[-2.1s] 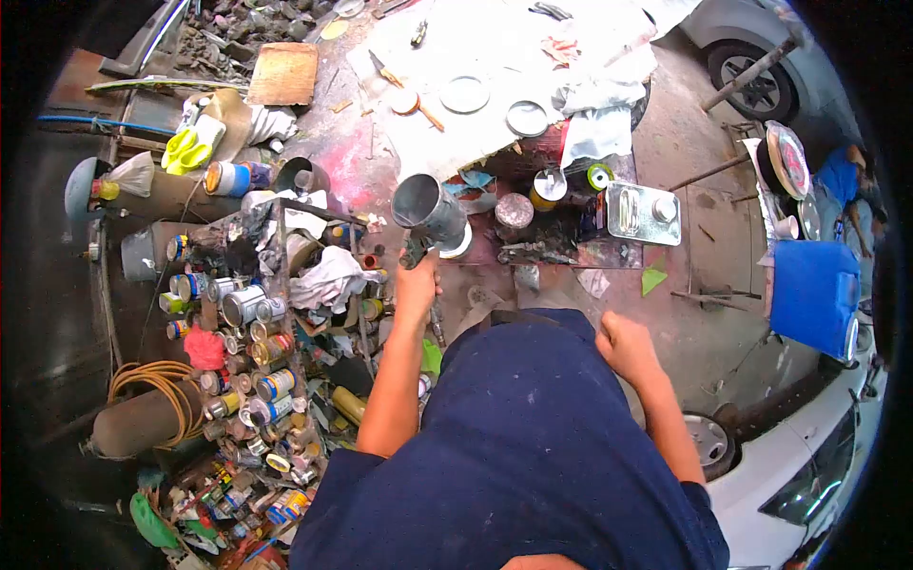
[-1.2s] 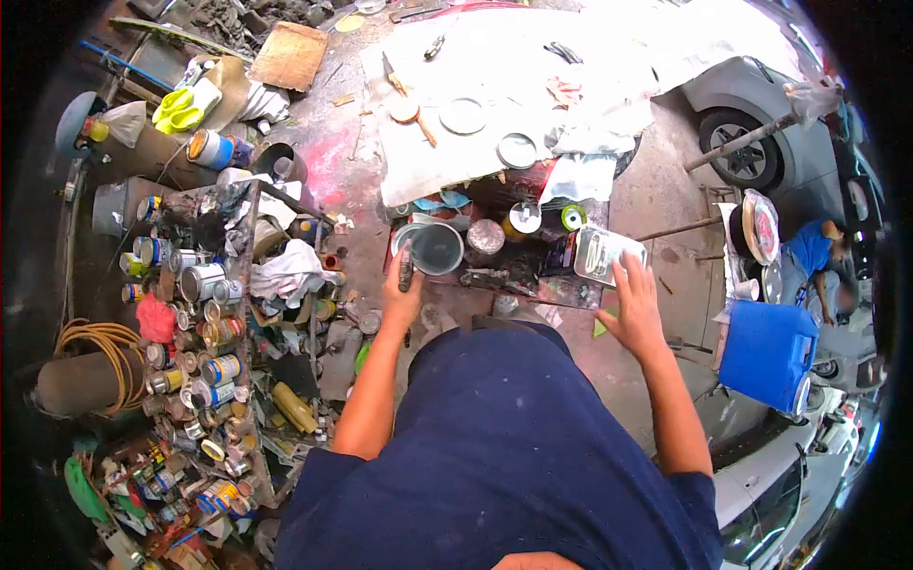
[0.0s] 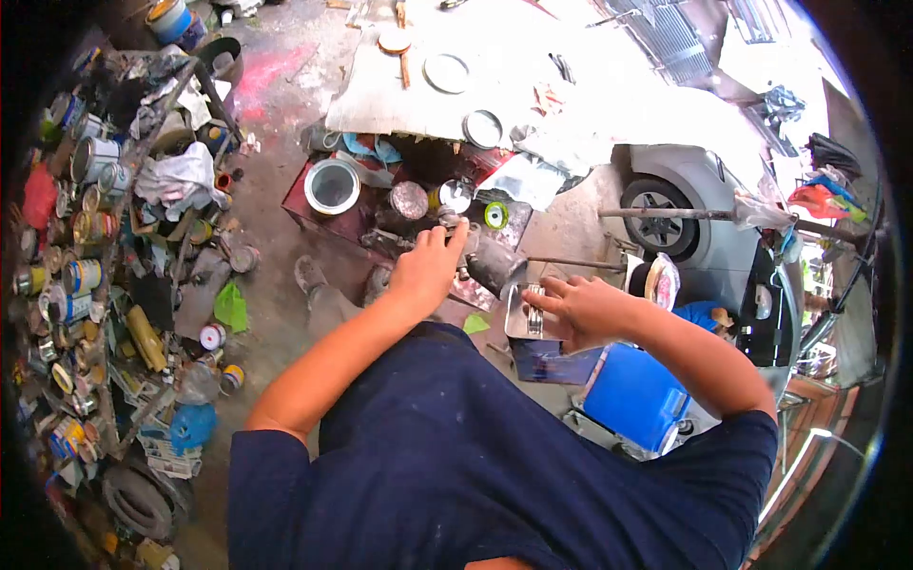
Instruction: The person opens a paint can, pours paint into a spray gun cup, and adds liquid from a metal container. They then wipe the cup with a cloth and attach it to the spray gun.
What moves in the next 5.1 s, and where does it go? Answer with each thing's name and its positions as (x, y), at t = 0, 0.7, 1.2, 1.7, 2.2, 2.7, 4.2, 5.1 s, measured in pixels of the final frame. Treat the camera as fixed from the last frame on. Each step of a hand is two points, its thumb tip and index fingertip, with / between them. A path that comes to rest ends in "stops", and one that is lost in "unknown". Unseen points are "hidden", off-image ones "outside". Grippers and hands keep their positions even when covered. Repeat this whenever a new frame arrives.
spray gun with metal cup: (482, 256) (488, 274) (499, 271) (372, 217) (354, 215) (329, 202) (301, 184) (342, 157)
rectangular metal thinner can: (546, 331) (545, 353) (551, 328) (524, 256) (514, 243) stops
left hand: (442, 265)/(462, 222) (453, 275)/(475, 241) (464, 277)/(476, 239) (357, 241)/(332, 203) (330, 223)/(309, 179) (305, 215)/(288, 176) (290, 216)/(282, 203) (330, 188)/(328, 195)
right hand: (570, 351)/(526, 296) (560, 368)/(526, 313) (568, 347)/(548, 298) (522, 296)/(544, 246) (522, 255)/(559, 236) (526, 249)/(558, 238) (526, 254)/(558, 244) (530, 253)/(562, 244)

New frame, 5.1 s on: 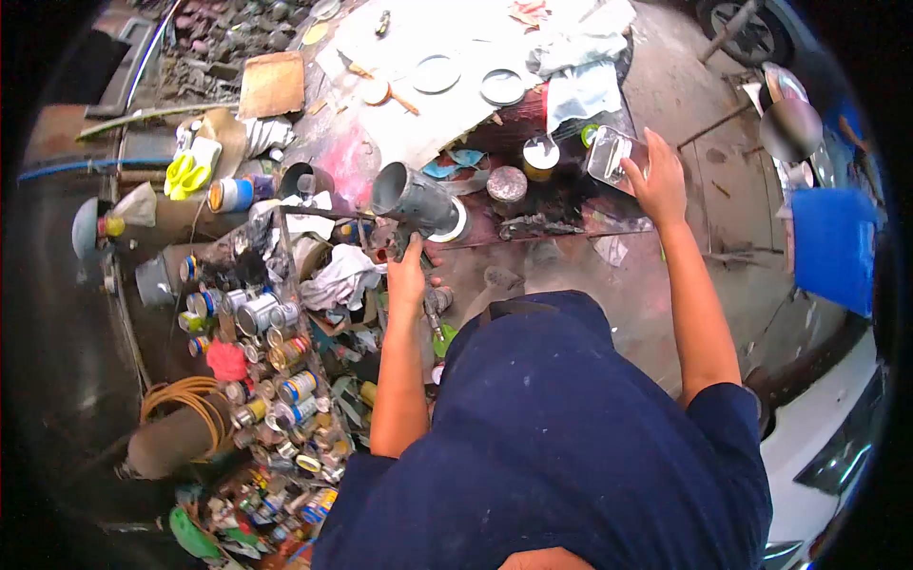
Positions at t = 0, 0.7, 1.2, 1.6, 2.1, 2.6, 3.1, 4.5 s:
spray gun with metal cup: (408, 205) (411, 192) (405, 192) (400, 192) (399, 190) (400, 192) (401, 193) (457, 227)
left hand: (416, 233)/(423, 236) (419, 223)/(427, 237) (416, 224)/(419, 233) (411, 224)/(414, 234) (410, 223)/(415, 232) (411, 224)/(417, 234) (411, 224)/(415, 233) (445, 250)/(420, 227)

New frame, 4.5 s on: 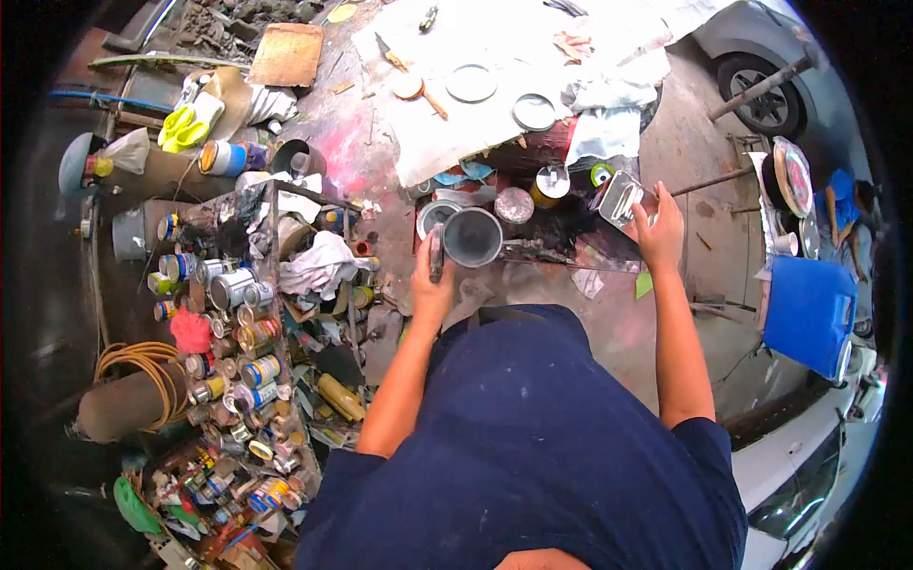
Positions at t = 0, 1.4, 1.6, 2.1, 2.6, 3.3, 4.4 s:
spray gun with metal cup: (464, 239) (466, 248) (467, 247) (450, 233) (434, 220) (437, 219) (463, 246)

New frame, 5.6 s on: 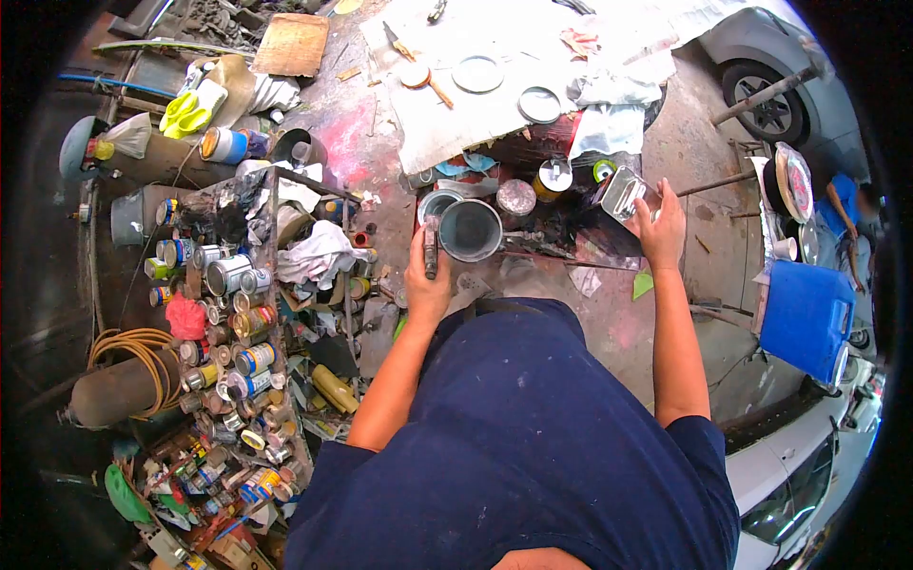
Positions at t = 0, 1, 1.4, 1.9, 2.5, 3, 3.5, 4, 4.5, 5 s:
spray gun with metal cup: (461, 232) (448, 220) (419, 200) (411, 200) (419, 204) (460, 226) (464, 226) (456, 222) (454, 214) (452, 214)
round paint can lid, gold top and pale underside: (478, 74) (478, 74) (478, 74) (478, 74) (478, 74) (478, 74) (478, 74) (478, 74) (478, 74) (475, 116)
left hand: (447, 251)/(425, 225) (444, 248)/(424, 226) (435, 237)/(433, 242) (426, 234)/(426, 241) (435, 239)/(433, 245) (447, 248)/(421, 222) (453, 246)/(428, 225) (453, 245)/(427, 230) (453, 237)/(426, 225) (454, 237)/(428, 224)

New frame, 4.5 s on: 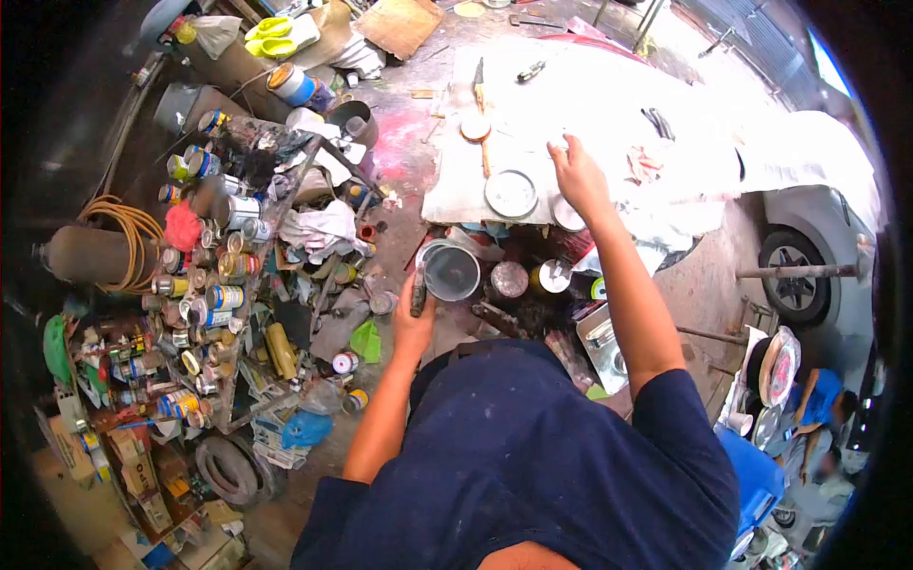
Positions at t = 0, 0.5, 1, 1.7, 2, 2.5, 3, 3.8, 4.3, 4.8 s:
spray gun with metal cup: (445, 275) (444, 274) (440, 273) (427, 258) (409, 256) (404, 250) (410, 272) (361, 348) (404, 358) (461, 396)
rectangular metal thinner can: (602, 346) (602, 346) (602, 346) (602, 346) (602, 346) (602, 346) (602, 346) (602, 346) (598, 355) (609, 373)
round paint can lid, gold top and pale underside: (509, 194) (511, 195) (498, 200) (512, 182) (536, 214) (523, 284) (466, 254) (437, 261) stops
left hand: (434, 295)/(417, 273) (435, 295)/(419, 272) (431, 295)/(414, 275) (432, 288)/(428, 290) (421, 283)/(425, 292) (415, 274)/(424, 285) (402, 300)/(390, 279) (352, 367)/(339, 345) (391, 374)/(377, 349) (449, 413)/(429, 388)
right hand: (553, 148)/(563, 145) (539, 184)/(550, 174) (515, 236)/(506, 234) (534, 198)/(530, 199) (559, 229)/(553, 233) (544, 300)/(540, 305) (473, 279)/(477, 273) (438, 296)/(430, 281) (595, 359)/(592, 335) (599, 368)/(600, 348)

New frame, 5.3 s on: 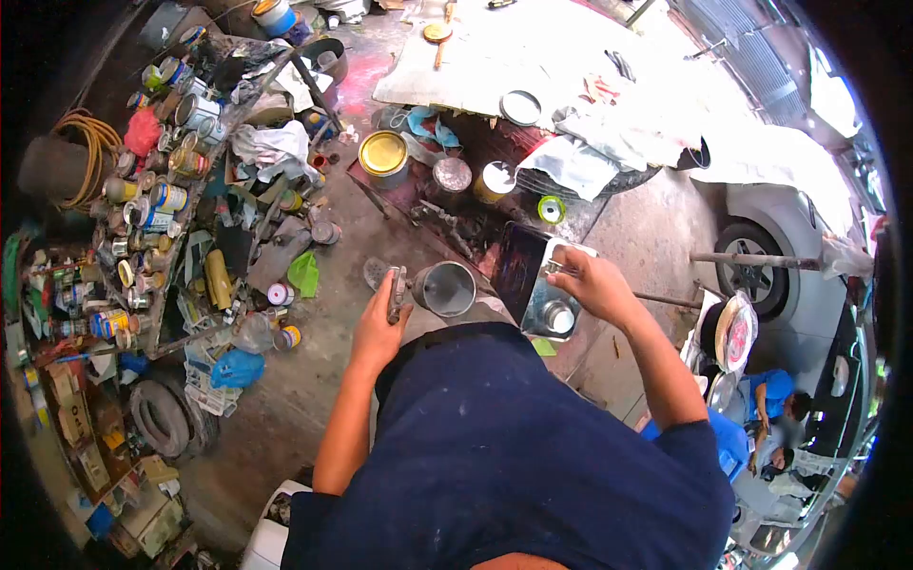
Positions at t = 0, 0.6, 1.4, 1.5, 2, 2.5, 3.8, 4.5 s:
spray gun with metal cup: (435, 291) (454, 297) (382, 302) (380, 304) (386, 304) (437, 270) (389, 254) (361, 309)
rectangular metal thinner can: (545, 285) (550, 291) (484, 277) (483, 278) (485, 280) (529, 265) (558, 249) (558, 249)
left hand: (411, 306)/(390, 271) (422, 314)/(417, 273) (360, 324)/(349, 286) (358, 325)/(347, 289) (360, 323)/(354, 288) (414, 290)/(397, 260) (386, 281)/(372, 268) (367, 330)/(367, 338)
right hand: (555, 279)/(562, 266) (556, 261)/(575, 269) (439, 281)/(447, 276) (436, 280)/(442, 276) (439, 279)/(445, 277) (545, 233)/(550, 242) (609, 207)/(610, 205) (616, 77)/(615, 79)

